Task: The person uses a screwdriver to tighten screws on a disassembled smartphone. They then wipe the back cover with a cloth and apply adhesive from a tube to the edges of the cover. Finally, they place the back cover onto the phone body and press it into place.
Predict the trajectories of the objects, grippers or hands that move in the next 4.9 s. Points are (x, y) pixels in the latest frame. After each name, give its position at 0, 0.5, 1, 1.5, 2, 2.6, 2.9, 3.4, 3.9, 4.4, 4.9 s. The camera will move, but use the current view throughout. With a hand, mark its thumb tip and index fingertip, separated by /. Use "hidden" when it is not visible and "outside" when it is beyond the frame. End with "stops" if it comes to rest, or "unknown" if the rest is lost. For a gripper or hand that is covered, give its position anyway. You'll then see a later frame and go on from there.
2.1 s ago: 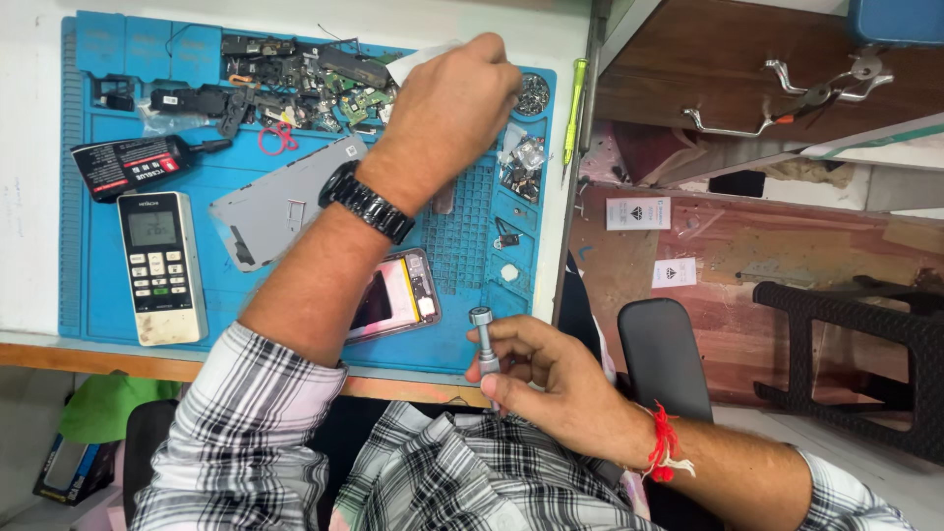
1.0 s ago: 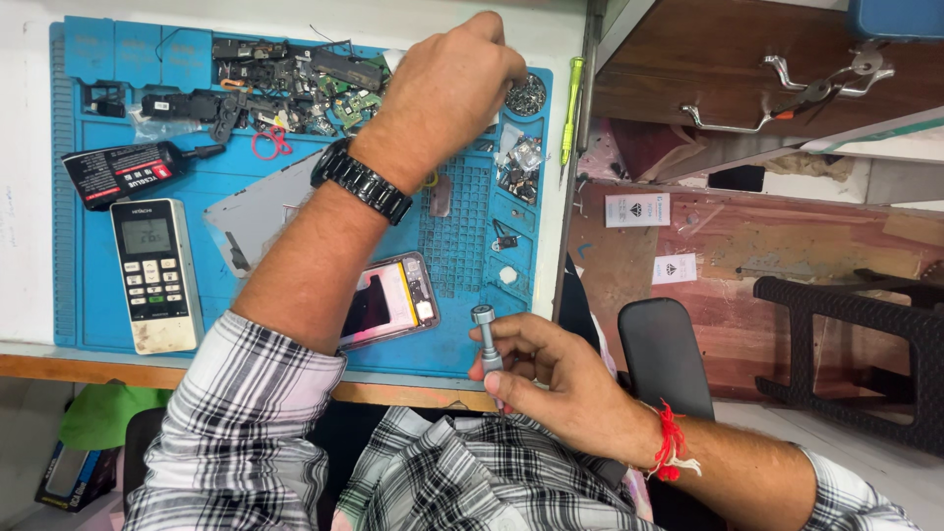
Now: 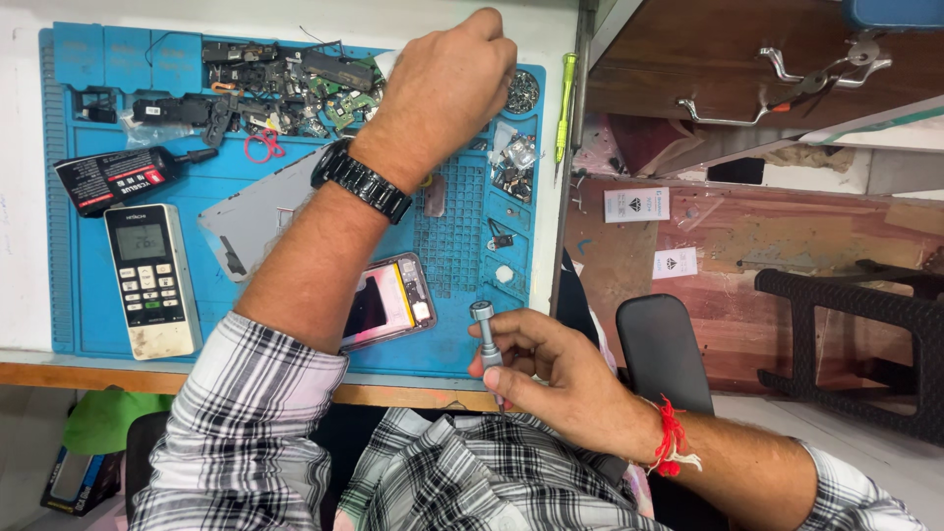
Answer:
silver precision screwdriver: (488, 347) (488, 347) (488, 346) (488, 345) (491, 343) (492, 342) (493, 341) (498, 337) (511, 335) (531, 304) (448, 183)
left hand: (501, 71)/(496, 68) (495, 74)/(494, 71) (497, 69)/(495, 67) (504, 61)/(501, 62) (514, 63)/(509, 67) (518, 65)/(519, 65) (521, 64)/(516, 67) (521, 71)/(519, 54) (401, 227)/(386, 216) (352, 266)/(352, 259) (369, 296)/(378, 272)
right hand: (491, 376)/(476, 335) (490, 378)/(474, 336) (491, 377)/(475, 335) (492, 375)/(477, 336) (493, 374)/(479, 333) (495, 373)/(480, 333) (494, 370)/(481, 330) (499, 366)/(484, 325) (511, 361)/(500, 321) (534, 313)/(525, 270) (439, 216)/(480, 121)

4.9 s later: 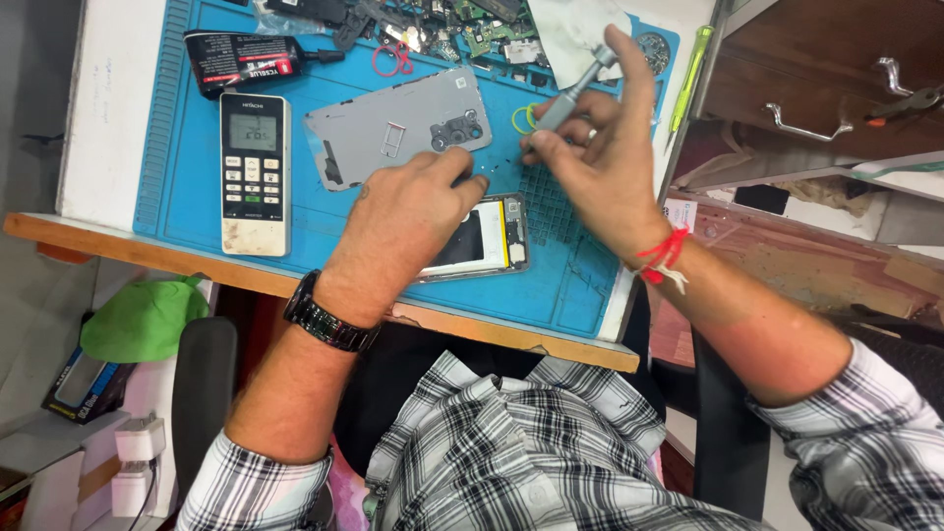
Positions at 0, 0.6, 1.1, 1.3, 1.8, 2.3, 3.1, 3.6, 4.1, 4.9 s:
silver precision screwdriver: (563, 103) (548, 115) (533, 118) (551, 120) (583, 140) (566, 123) (531, 167) (529, 162) (532, 154) (569, 87)
smartphone body without back cover: (450, 239) (450, 239) (450, 239) (450, 239) (451, 221) stops
left hand: (460, 202)/(475, 179) (457, 203)/(474, 178) (456, 193)/(466, 171) (441, 204)/(448, 184) (475, 228)/(466, 215) (478, 226)/(465, 220) stops
right hand: (543, 138)/(616, 43) (530, 147)/(595, 62) (518, 153)/(575, 63) (537, 159)/(595, 71) (565, 175)/(633, 93) (554, 158)/(615, 77) (548, 163)/(533, 147) (534, 162)/(535, 133) (537, 169)/(542, 133) (557, 119)/(621, 32)

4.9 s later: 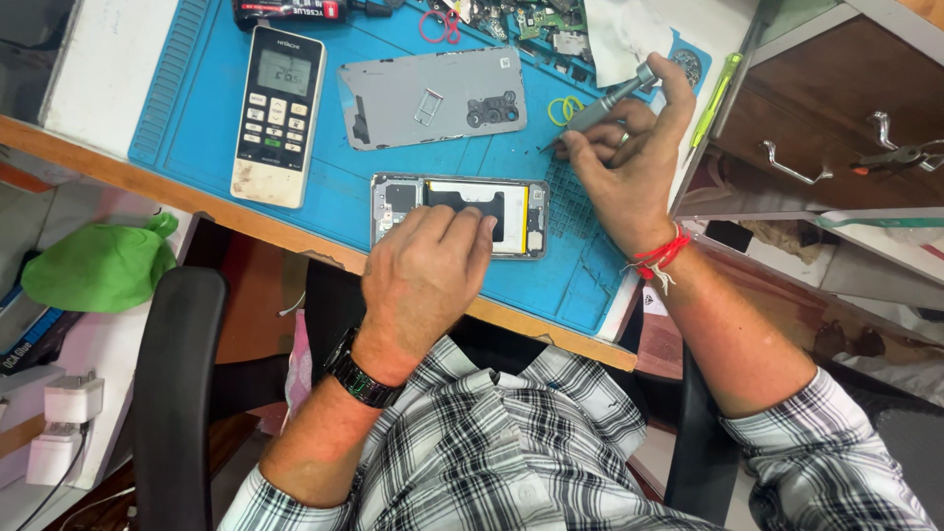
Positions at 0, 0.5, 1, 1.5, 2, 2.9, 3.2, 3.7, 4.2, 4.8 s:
silver precision screwdriver: (596, 111) (583, 118) (595, 163) (588, 133) (590, 121) (589, 164) (590, 164) (589, 164) (592, 164) (570, 199)
right hand: (577, 139)/(657, 70) (564, 144)/(645, 81) (572, 192)/(642, 119) (561, 161)/(647, 100) (569, 142)/(656, 85) (567, 187)/(634, 120) (568, 186)/(635, 120) (567, 186)/(634, 118) (570, 188)/(638, 121) (557, 218)/(612, 182)

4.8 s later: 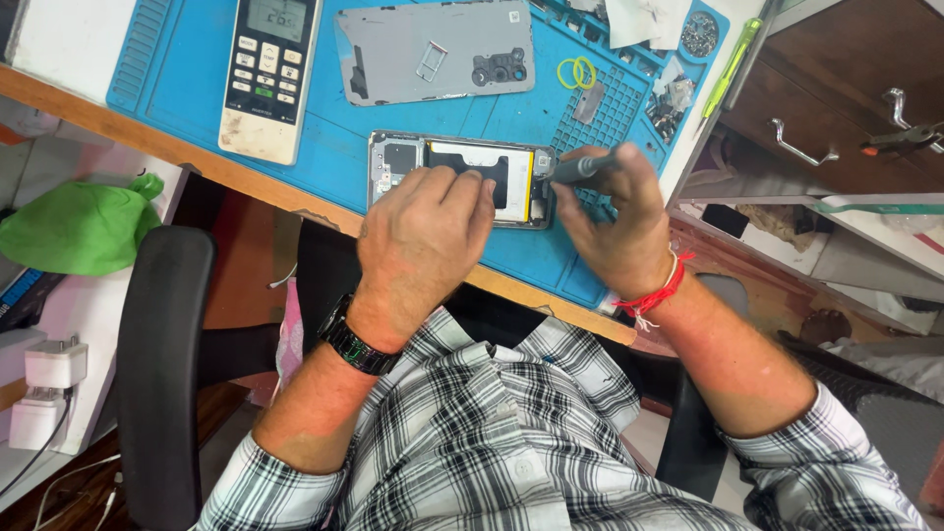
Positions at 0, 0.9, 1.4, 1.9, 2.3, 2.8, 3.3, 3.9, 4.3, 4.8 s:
silver precision screwdriver: (578, 168) (569, 170) (577, 158) (608, 84) (589, 52) (723, 19) outside (611, 127) (600, 119) (607, 142)
left hand: (489, 187)/(470, 195) (489, 186)/(472, 192) (488, 187)/(471, 196) (490, 188)/(470, 198) (490, 188)/(466, 201) (487, 191)/(467, 202) (488, 190)/(471, 193) (453, 347)/(443, 333) (396, 430)/(380, 384) (331, 514)/(305, 416)
right hand: (562, 189)/(627, 148) (571, 172)/(595, 149) (552, 181)/(608, 122) (582, 120)/(672, 53) (573, 90)/(651, 11) (674, 44)/outside outside (589, 158)/(609, 117) (585, 154)/(597, 119) (429, 82)/(438, 43)

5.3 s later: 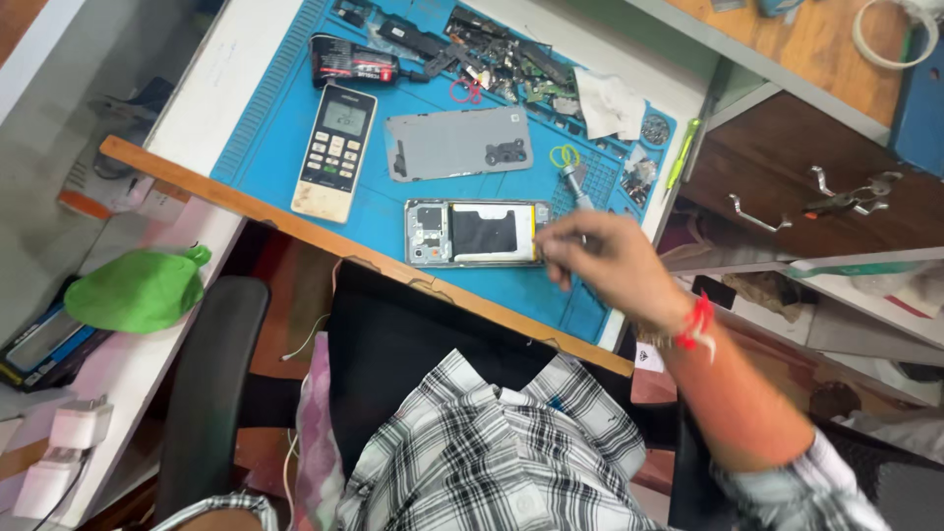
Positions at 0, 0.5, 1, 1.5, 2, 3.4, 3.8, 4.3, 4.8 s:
smartphone body without back cover: (476, 233) (476, 233) (476, 233) (476, 233) (476, 233) (499, 209) (528, 191) (495, 221) (496, 233)
small SIM card tray: (500, 206) (551, 265) (550, 300) (542, 328) (543, 332) (549, 174) (647, 184) (634, 194) (590, 223)
left hand: (280, 493)/(279, 376) (470, 420)/(470, 382) (540, 321)/(533, 302) (534, 324)/(526, 323) (526, 355)/(504, 365) (500, 222)/(502, 197) (521, 210)/(497, 181) (529, 230)/(516, 222) (530, 242)/(525, 224)
right hand: (550, 245)/(543, 245) (570, 268)/(562, 263) (567, 295)/(564, 289) (559, 328)/(561, 319) (562, 326)/(560, 326) (546, 270)/(565, 173) (663, 191)/(664, 174) (643, 202)/(657, 182) (597, 222)/(599, 208)

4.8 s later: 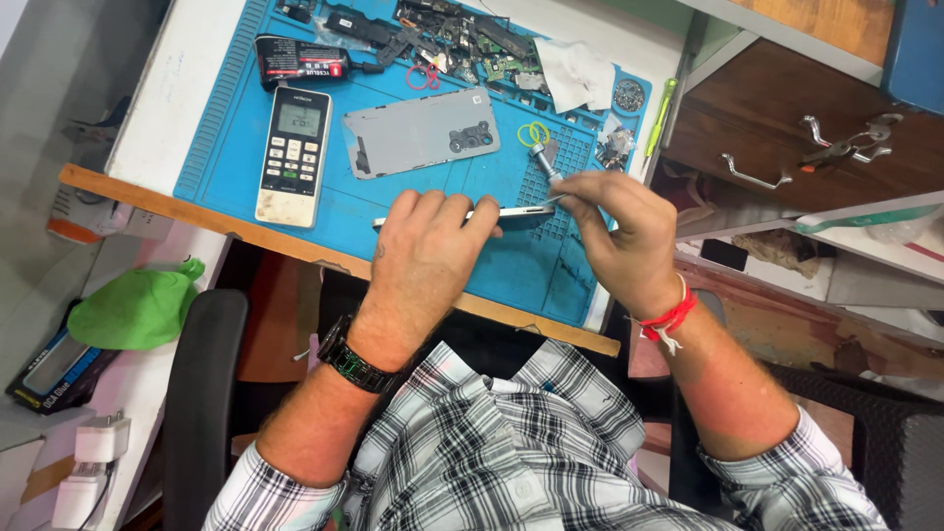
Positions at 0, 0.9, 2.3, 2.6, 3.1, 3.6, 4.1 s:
smartphone body without back cover: (465, 220) (459, 222) (466, 225) (467, 229) (521, 194) (515, 210) (511, 219)
small SIM card tray: (552, 202) (526, 210) hidden hidden hidden hidden hidden
left hand: (496, 227)/(488, 209) (519, 227)/(505, 204) (523, 227)/(507, 210) (520, 228)/(509, 210) (475, 168)/(483, 151) (467, 166)/(484, 155) (460, 174)/(484, 168)
right hand: (563, 198)/(562, 184) (548, 211)/(538, 202) (544, 228)/(548, 185) (543, 226)/(540, 206) (544, 251)/(619, 167) (541, 267)/(573, 196) (532, 280)/(558, 222)

